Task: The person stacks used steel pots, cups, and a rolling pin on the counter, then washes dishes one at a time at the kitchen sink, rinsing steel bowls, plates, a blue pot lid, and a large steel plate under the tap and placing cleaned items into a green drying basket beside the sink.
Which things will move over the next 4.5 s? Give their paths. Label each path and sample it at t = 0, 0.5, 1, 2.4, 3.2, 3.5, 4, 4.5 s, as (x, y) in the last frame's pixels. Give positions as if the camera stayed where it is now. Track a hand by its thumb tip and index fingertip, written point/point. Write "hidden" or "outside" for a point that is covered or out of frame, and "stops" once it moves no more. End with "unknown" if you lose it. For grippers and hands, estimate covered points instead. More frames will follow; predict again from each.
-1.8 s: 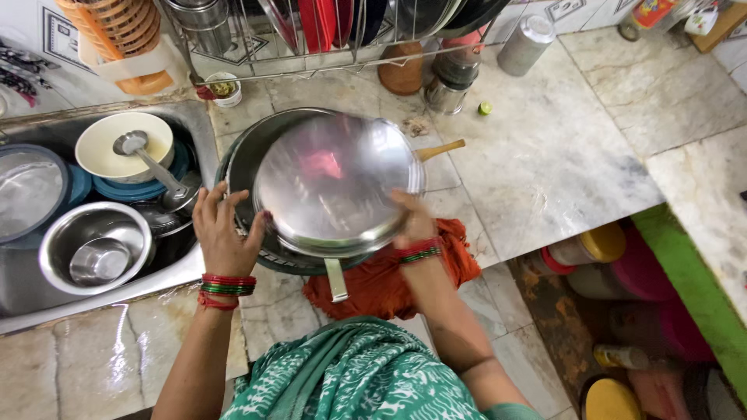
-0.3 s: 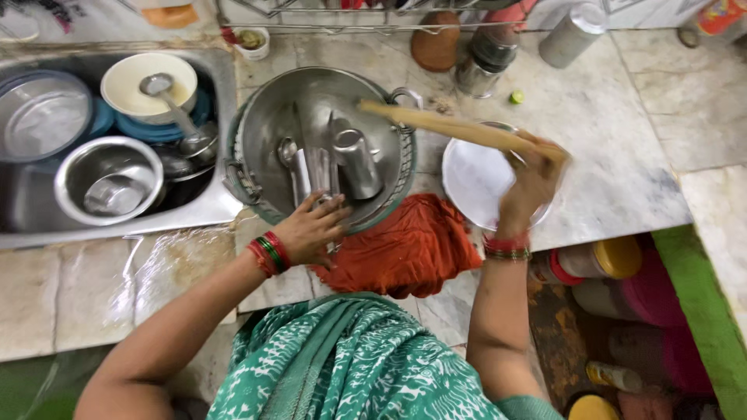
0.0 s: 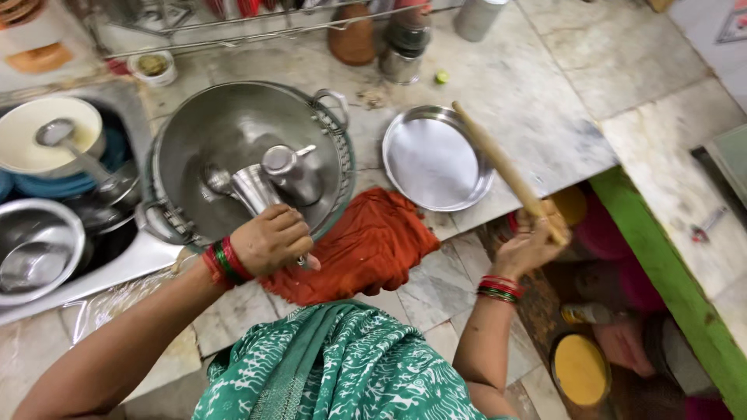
wooden rolling pin: (509, 173) (465, 171) (454, 186) stops
steel tongs: (286, 228) (413, 169) (404, 174) stops
metal wok with two handles: (247, 161) (247, 161) (247, 161) (464, 117) (485, 123) stops
steel tumbler: (257, 190) (257, 190) (257, 190) (455, 133) (464, 144) (464, 144) (464, 144) hidden
steel mug with handle: (292, 174) (292, 174) (292, 174) (491, 133) (499, 145) (499, 145) (499, 145) hidden
green plastic basket: (251, 173) (251, 173) (251, 173) (251, 173) (280, 154) (268, 164) (259, 155) (206, 126)
left hand: (318, 262)/(305, 244) (442, 238)/(446, 235) (304, 174)/(277, 141) (407, 53)/(401, 67) (304, 96)/(292, 79) (221, 152)/(205, 132) outside outside
right hand: (544, 216)/(556, 218) (477, 219)/(470, 224) (472, 196)/(465, 204) (557, 131)/(560, 124) (558, 158)/(573, 153) (566, 162)/(583, 158) (265, 246)/(250, 234) (35, 237)/(28, 217)

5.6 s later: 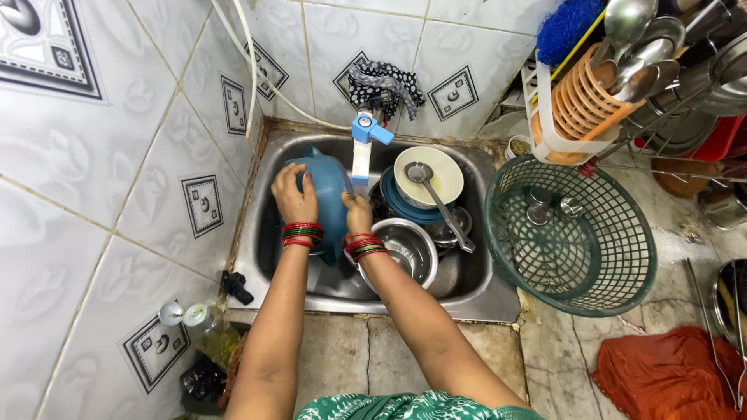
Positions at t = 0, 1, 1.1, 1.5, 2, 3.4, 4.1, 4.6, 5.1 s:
blue casserole pot with steel lining: (320, 201) (345, 175) (349, 173) (395, 175) (392, 238) (362, 187) (343, 214) (350, 199) (366, 197)
left hand: (307, 175)/(301, 167) (338, 198)/(316, 185) (332, 197)/(312, 191) (334, 186)/(345, 186) (351, 216)/(365, 228) (330, 220)/(308, 217) (309, 195)/(291, 183) (312, 202)/(302, 201) (321, 215)/(311, 212)
right hand: (343, 193)/(340, 194) (385, 173)/(371, 178) (390, 170)/(379, 172) (445, 187)/(429, 180) (414, 285)/(425, 257) (374, 243)/(363, 234) (327, 209)/(320, 197) (329, 238)/(335, 226) (368, 252)/(364, 246)

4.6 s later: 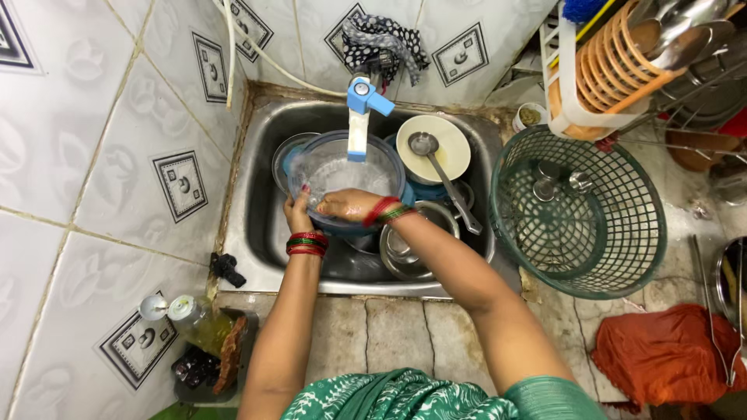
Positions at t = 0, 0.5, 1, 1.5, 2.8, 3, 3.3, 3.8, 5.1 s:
blue casserole pot with steel lining: (348, 181) (367, 183) (377, 195) (338, 217) (619, 253) (604, 251) (616, 257) outside outside
small steel bowl: (405, 245) hidden hidden hidden (416, 245) (409, 247) (392, 211) (435, 206) (376, 163)
left hand: (307, 185)/(296, 183) (317, 198)/(306, 194) (298, 173)/(325, 169) (268, 185)/(286, 191) (422, 266)/(406, 253) (408, 216)/(393, 219) (378, 174)/(371, 190) (432, 209)/(414, 186) (362, 182)/(365, 179)
right hand: (326, 224)/(332, 211) (368, 240)/(364, 235) (372, 238)/(364, 216) (383, 174)/(372, 179) (668, 292)/(652, 265) (654, 281)/(633, 263) (660, 283)/(641, 266) outside (598, 257)/(607, 255)

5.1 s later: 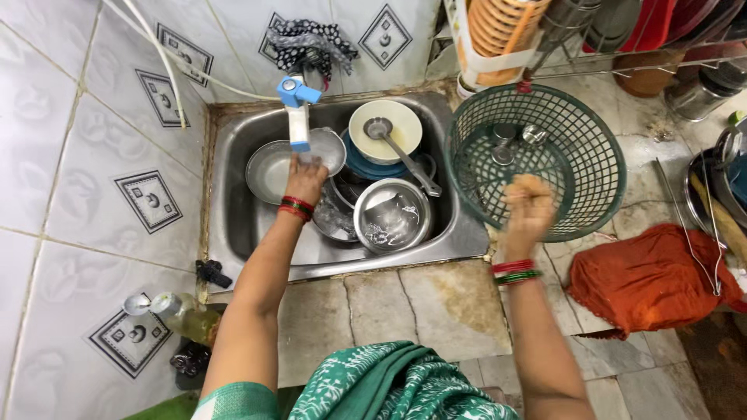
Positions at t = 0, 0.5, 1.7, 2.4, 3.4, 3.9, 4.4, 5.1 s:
small steel bowl: (320, 153) (308, 158) (310, 157) (478, 149) (509, 203) stops
wide steel bowl: (278, 173) (278, 173) (278, 173) (275, 167) (286, 185) (299, 166) (301, 178) (303, 156)
left hand: (317, 174)/(319, 171) (293, 144)/(307, 151) (295, 142)/(306, 145) (288, 202)/(286, 196) (288, 174)/(284, 173) (284, 148)/(297, 164) (266, 160)/(276, 183) (302, 166)/(274, 166)
right hand: (516, 188)/(522, 184) (304, 165)/(299, 155) (309, 167)/(306, 157) (498, 134)/(511, 134) (323, 191)/(322, 181) (291, 148)/(288, 131) (318, 140)/(313, 138) (307, 159)/(305, 157)

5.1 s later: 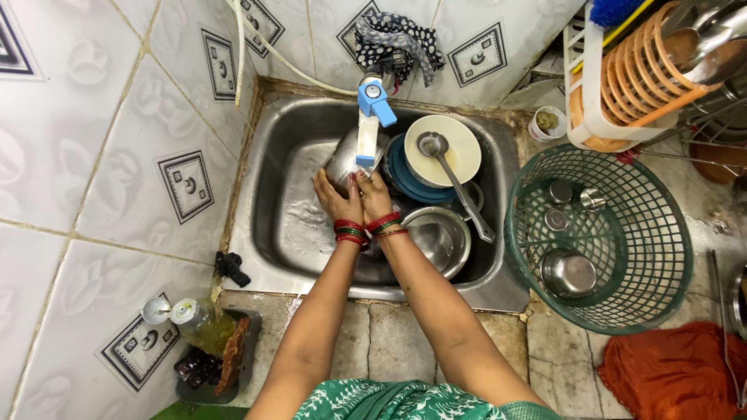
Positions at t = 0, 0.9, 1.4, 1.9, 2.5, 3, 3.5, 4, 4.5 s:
wide steel bowl: (354, 166) (344, 213) (358, 169) (371, 174) (363, 172) (361, 178) (355, 187) (371, 217) (360, 182)
left hand: (352, 179)/(321, 171) (298, 176)/(305, 182) (391, 218)/(387, 196) (377, 225)/(380, 220) (333, 202)/(330, 206) (335, 215)/(332, 218) (361, 237)/(362, 230) (335, 186)/(363, 176) (379, 249)/(388, 219)
right hand: (359, 173)/(356, 169) (398, 202)/(391, 195) (386, 191)/(398, 176) (392, 204)/(407, 193) (402, 184)/(402, 172) (400, 184)/(397, 171) (392, 191)/(395, 174) (406, 195)/(392, 182) (400, 180)/(398, 162)

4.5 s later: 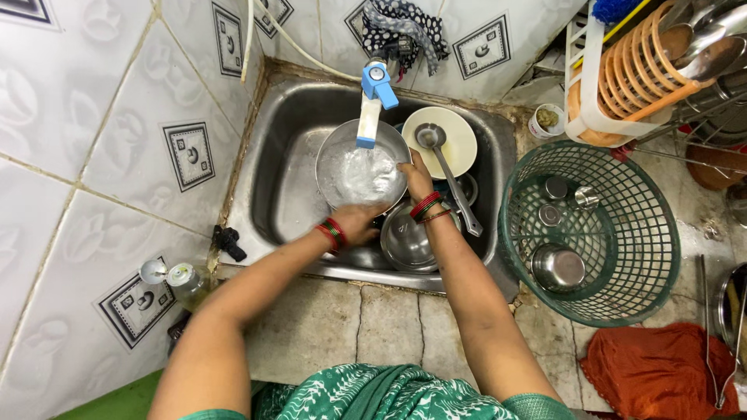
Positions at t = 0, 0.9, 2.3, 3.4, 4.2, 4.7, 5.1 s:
wide steel bowl: (363, 167) (324, 157) (579, 239) (565, 263) stops
copper-bottomed steel pot: (416, 236) (416, 236) (420, 237) (358, 153) (381, 222) (378, 205) (369, 173)
left hand: (376, 233)/(387, 204) (310, 131)/(317, 139) (370, 250)/(379, 241) (319, 111)/(331, 134) (358, 217)/(354, 218) (335, 201)/(357, 198) (290, 209)/(312, 210)
right hand: (402, 168)/(401, 151) (349, 156)/(341, 153) (605, 271)/(602, 261) (555, 239)/(569, 235) (420, 191)/(411, 178) (421, 223)/(413, 209) (388, 172)/(388, 171)

